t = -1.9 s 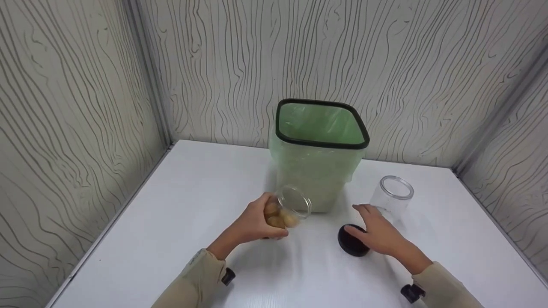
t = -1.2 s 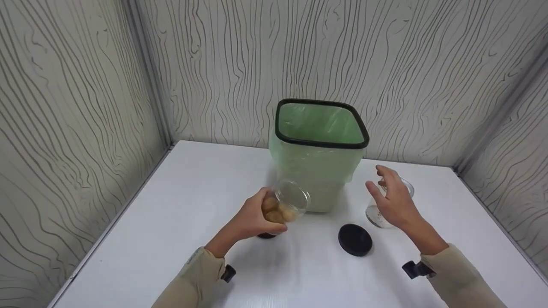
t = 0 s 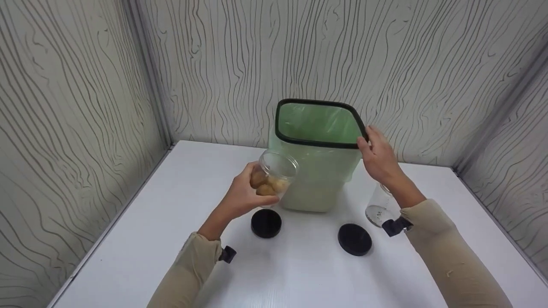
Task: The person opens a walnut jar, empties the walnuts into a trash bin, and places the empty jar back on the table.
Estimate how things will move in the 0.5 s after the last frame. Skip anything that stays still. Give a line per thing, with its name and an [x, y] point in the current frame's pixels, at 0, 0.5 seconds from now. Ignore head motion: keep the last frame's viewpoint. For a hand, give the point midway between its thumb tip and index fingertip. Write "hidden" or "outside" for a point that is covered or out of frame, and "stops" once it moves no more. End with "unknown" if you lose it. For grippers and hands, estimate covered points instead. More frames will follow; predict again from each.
clear plastic jar: [273, 176] [270, 157]
bunch of walnuts: [267, 184] [265, 165]
left hand: [280, 187] [276, 169]

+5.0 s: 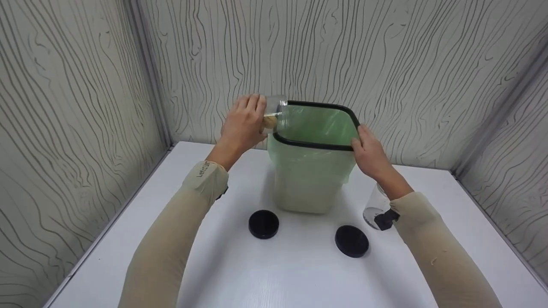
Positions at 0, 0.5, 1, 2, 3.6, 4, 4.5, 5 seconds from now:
clear plastic jar: [270, 115] [274, 114] [279, 114] [289, 114] [284, 109] [272, 108] [253, 112] [243, 125]
bunch of walnuts: [270, 121] [273, 122] [279, 122] [288, 122] hidden hidden hidden hidden
left hand: [271, 123] [274, 123] [278, 121] [289, 114] [280, 110] [274, 117] [257, 124] [248, 136]

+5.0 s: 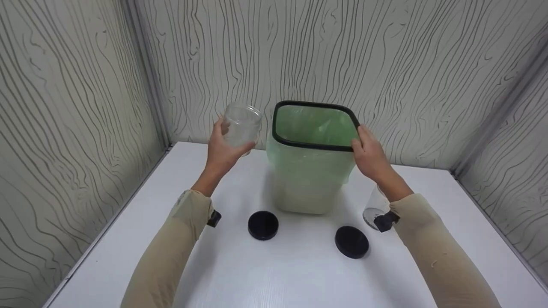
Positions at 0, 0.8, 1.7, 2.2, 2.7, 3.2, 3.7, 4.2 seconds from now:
clear plastic jar: [241, 126] [234, 147] [232, 163] [233, 167] [229, 172] [231, 179] [232, 183] [234, 187]
left hand: [247, 136] [241, 156] [240, 172] [240, 176] [238, 181] [239, 186] [240, 190] [240, 193]

